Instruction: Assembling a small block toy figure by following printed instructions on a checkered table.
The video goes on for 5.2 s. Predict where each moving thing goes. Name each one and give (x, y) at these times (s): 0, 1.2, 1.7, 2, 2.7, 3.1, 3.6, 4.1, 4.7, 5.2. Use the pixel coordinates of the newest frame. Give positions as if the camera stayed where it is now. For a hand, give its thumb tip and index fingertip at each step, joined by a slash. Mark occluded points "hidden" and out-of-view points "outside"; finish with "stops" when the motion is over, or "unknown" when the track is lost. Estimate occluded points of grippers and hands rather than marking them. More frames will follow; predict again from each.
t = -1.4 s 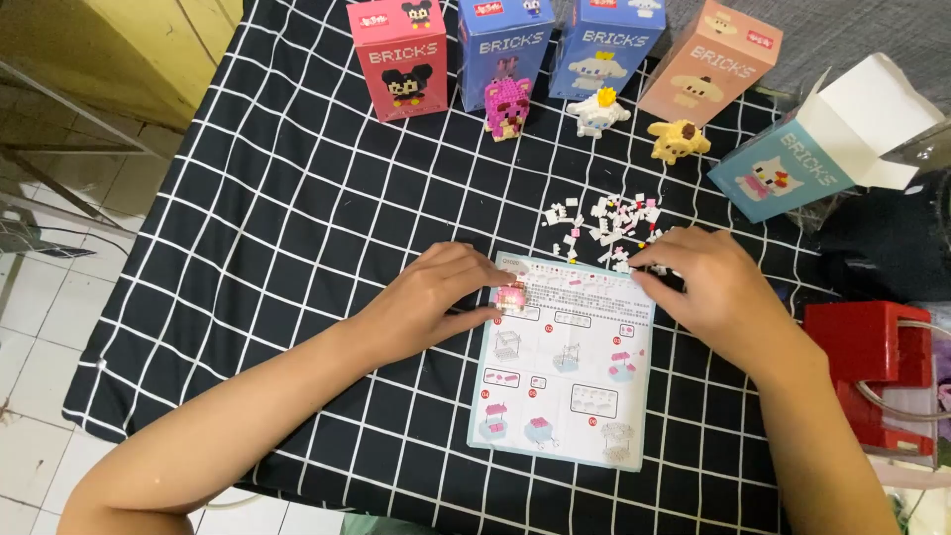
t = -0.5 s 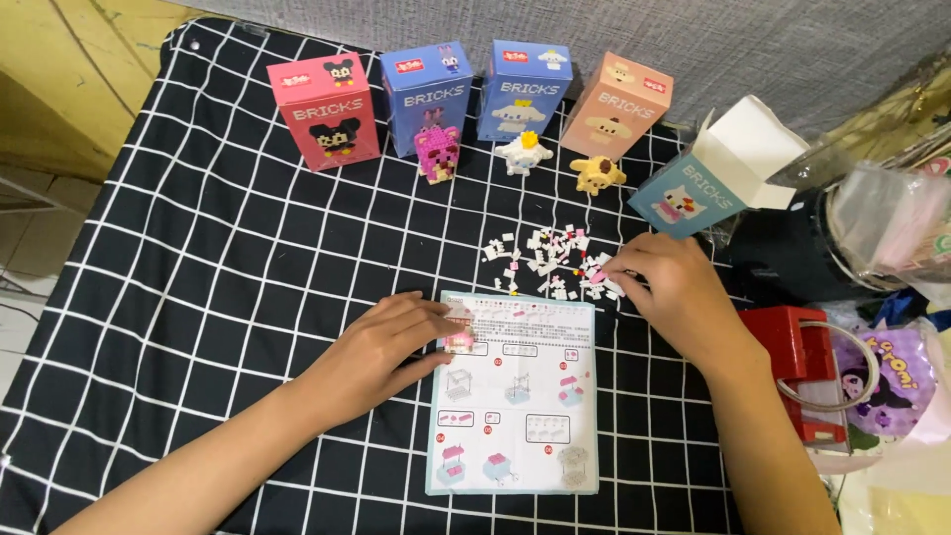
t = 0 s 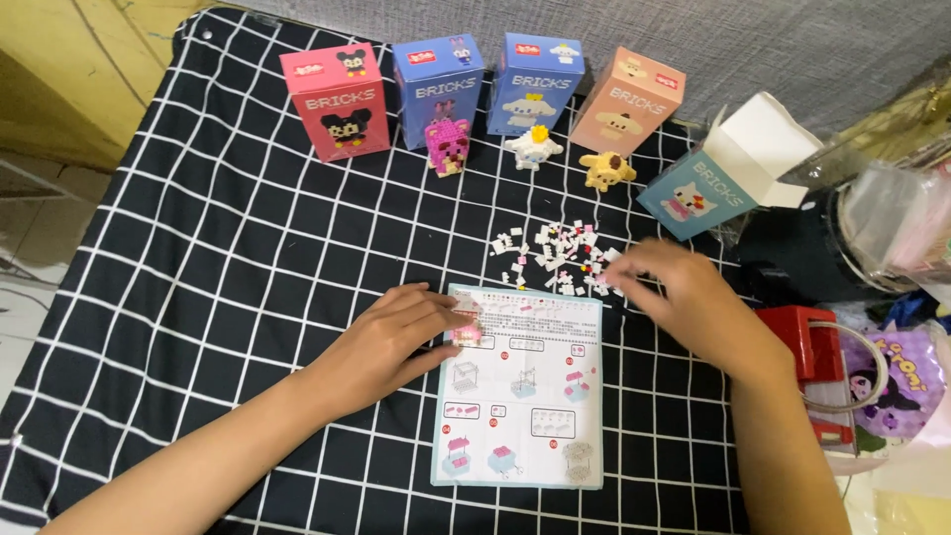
partly built pink and white block figure: (467, 334) (467, 349) (466, 351) (467, 351) (477, 348) (477, 346) (480, 346) stops
small pink brick: (603, 278) (470, 345) (468, 348) (471, 346) (477, 342) (477, 341) (480, 343) (479, 342) hidden hidden
left hand: (458, 352)/(468, 326) (468, 367)/(470, 334) (466, 365)/(466, 344) (467, 366)/(464, 354) (469, 362)/(463, 360) (471, 359)/(465, 358) (467, 362)/(470, 357) (455, 357)/(469, 357) (449, 354)/(489, 348) (447, 353)/(491, 347)
right hand: (610, 286)/(607, 285) (484, 357)/(474, 344) (481, 357)/(475, 344) (483, 357)/(472, 345) (500, 351)/(486, 353) (496, 349)/(483, 350) (498, 344)/(486, 344) (486, 349)/(490, 342) (646, 278)/(633, 272) (612, 253)/(596, 227)

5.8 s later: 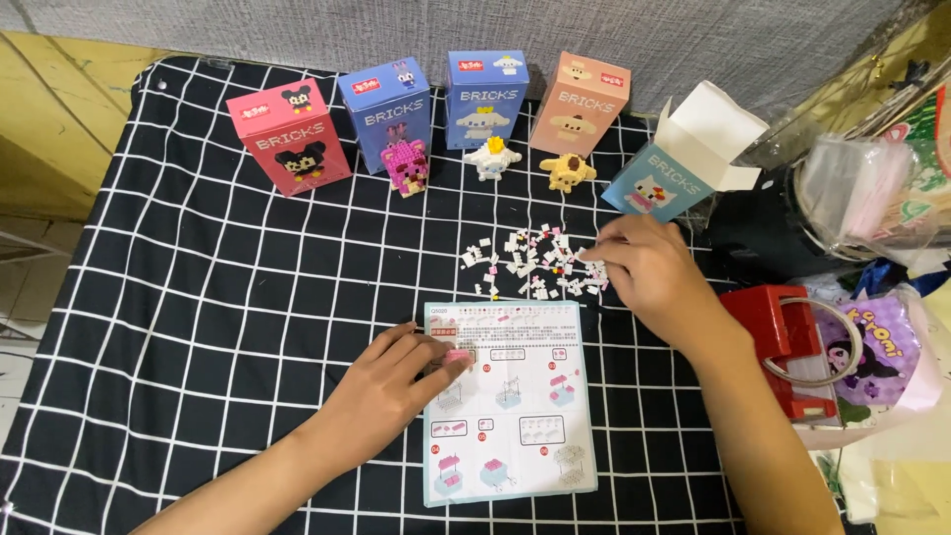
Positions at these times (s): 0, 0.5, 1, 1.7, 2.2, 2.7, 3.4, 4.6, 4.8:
printed instruction sheet: (507, 398) (514, 430) stops
partly built pink and white block figure: (458, 358) (469, 382) (466, 379) (461, 378) stops
left hand: (432, 370)/(464, 359) (462, 420)/(478, 390) (454, 401)/(471, 387) (442, 391)/(466, 382) (443, 391)/(466, 382) (444, 389)/(460, 386) (448, 388)/(460, 377) (451, 382)/(455, 370) (450, 383)/(454, 370)
right hand: (605, 264)/(583, 261) (630, 280)/(601, 277) (625, 292)/(589, 293) (586, 292)/(573, 279) (587, 286)/(567, 273) (592, 292)/(565, 272) (610, 279)/(595, 269) (607, 294)/(602, 293) (600, 294)/(599, 302)

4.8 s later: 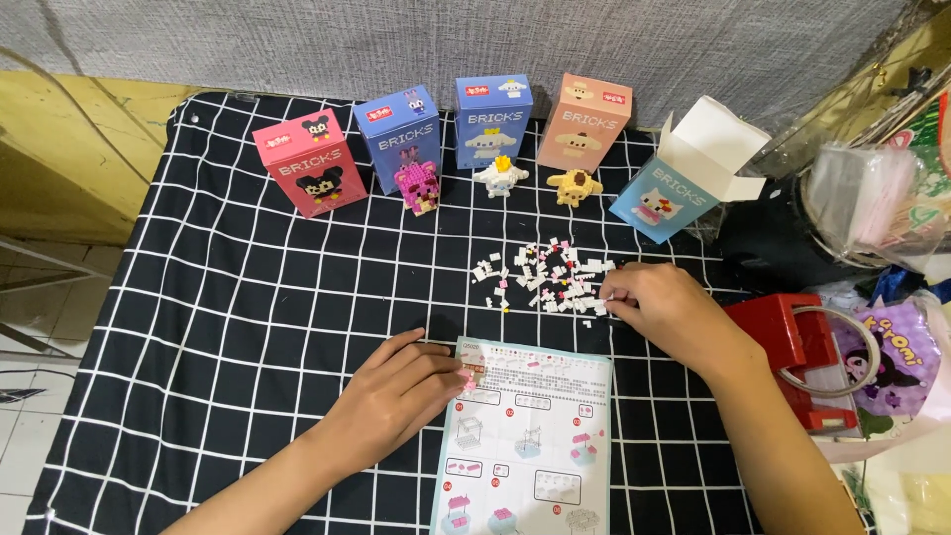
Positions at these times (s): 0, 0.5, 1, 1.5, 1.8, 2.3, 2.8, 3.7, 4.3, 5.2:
pink Mickey BRICKS box: (311, 163) (311, 163) (311, 163) (311, 163) (311, 163) (311, 163) (311, 163) (311, 172) (480, 339) (489, 334)
left hand: (460, 392)/(463, 379) (458, 391)/(465, 378) (461, 393)/(466, 380) (475, 415)/(471, 416) outside/(828, 533) outside/(657, 533) (614, 504)/(652, 505) (295, 198)/(275, 159) (462, 374)/(483, 323) (512, 374)/(530, 289)
right hand: (608, 305)/(608, 313) (596, 297)/(602, 302) (598, 298)/(599, 304) (573, 350)/(556, 345) (398, 495)/(380, 489) outside outside (669, 318)/(664, 315) (540, 370)/(530, 346) (534, 367)/(537, 309)

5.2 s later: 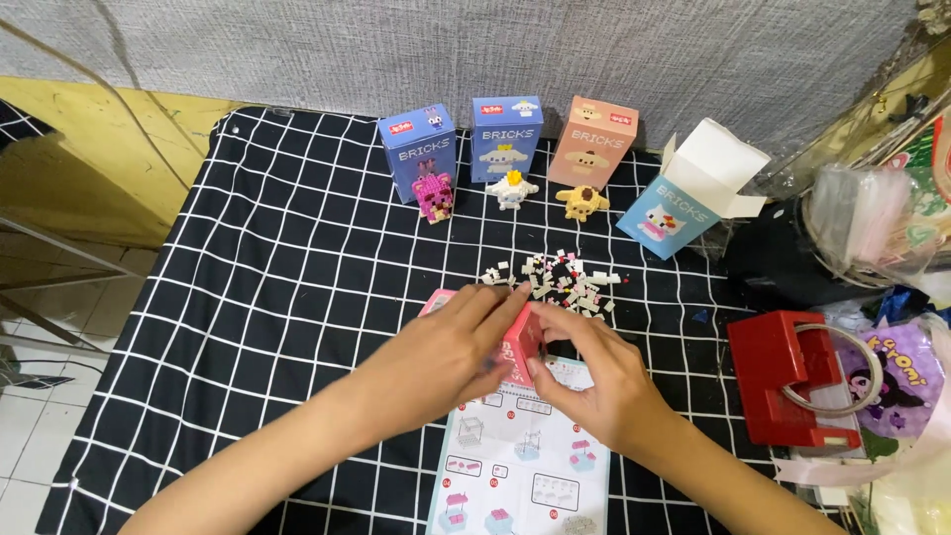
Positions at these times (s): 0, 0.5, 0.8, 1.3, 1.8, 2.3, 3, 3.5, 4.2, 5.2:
pink Mickey BRICKS box: (490, 334) (490, 335) (492, 339) (493, 338) (495, 349) (504, 349) (501, 317) (505, 311) (522, 317) (506, 318)
left hand: (510, 371)/(529, 289) (533, 364)/(542, 299) (537, 369)/(543, 301) (524, 373)/(555, 304) (515, 407)/(546, 336) (512, 413)/(485, 377) (497, 374)/(498, 306) (503, 365)/(511, 290) (524, 411)/(541, 270) (562, 368)/(573, 308)
right hand: (531, 364)/(534, 308) (546, 360)/(544, 307) (552, 359)/(545, 306) (540, 369)/(541, 311) (597, 381)/(568, 322) (562, 440)/(562, 428) (575, 440)/(563, 421) (542, 385)/(540, 382) (546, 367)/(540, 381) (560, 351)/(551, 376)

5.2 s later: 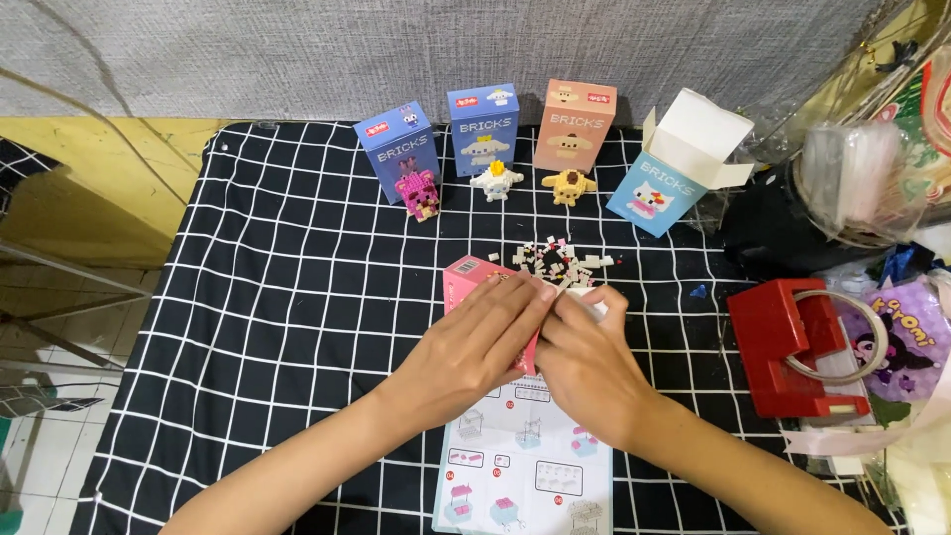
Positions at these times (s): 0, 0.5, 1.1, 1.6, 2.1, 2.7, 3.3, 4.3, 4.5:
pink Mickey BRICKS box: (493, 309) (473, 291) (499, 318) (498, 319) (453, 322) (443, 357) (435, 366) (442, 357) (443, 360)
black and red Mickey block figure: hidden (542, 306) (674, 343) (687, 406) hidden hidden hidden hidden hidden
left hand: (544, 355)/(548, 294) (500, 344)/(520, 263) (489, 378)/(509, 296) (490, 376)/(508, 295) (478, 387)/(508, 282) (461, 404)/(489, 310) (458, 414)/(481, 319) (443, 421)/(504, 338) (458, 417)/(503, 352)
right hand: (548, 338)/(541, 364) (577, 306)/(576, 292) (668, 283)/(644, 280) (641, 390)/(618, 378) (534, 365)/(495, 343) (515, 390)/(502, 386) (508, 404)/(496, 398) (529, 404)/(474, 387) (520, 408)/(476, 390)

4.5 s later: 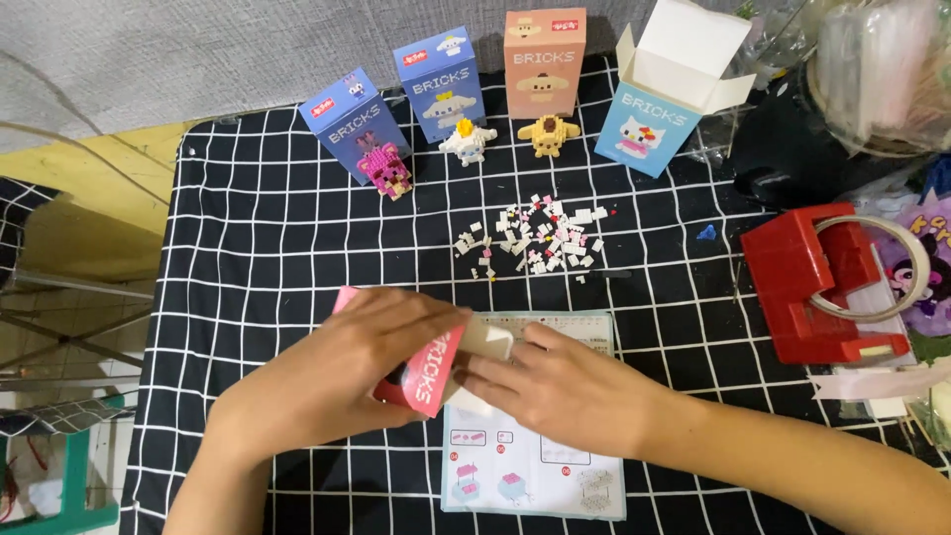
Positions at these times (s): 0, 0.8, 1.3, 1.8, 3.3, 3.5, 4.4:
pink Mickey BRICKS box: (409, 354) (434, 341) (444, 346) (445, 347) (431, 335) (426, 336) (435, 290)
black and red Mickey block figure: hidden hidden hidden hidden hidden (636, 283) (617, 249)
left hand: (433, 410)/(472, 336) (455, 389)/(498, 324) (461, 406)/(506, 323) (460, 403)/(503, 327) (434, 394)/(479, 298) (436, 391)/(476, 296) (461, 351)/(452, 245)
right hand: (509, 386)/(460, 374) (497, 385)/(476, 374) (501, 384)/(478, 375) (499, 393)/(465, 384) (558, 307)/(523, 295) (614, 190)/(577, 233) (667, 149)/(645, 221)

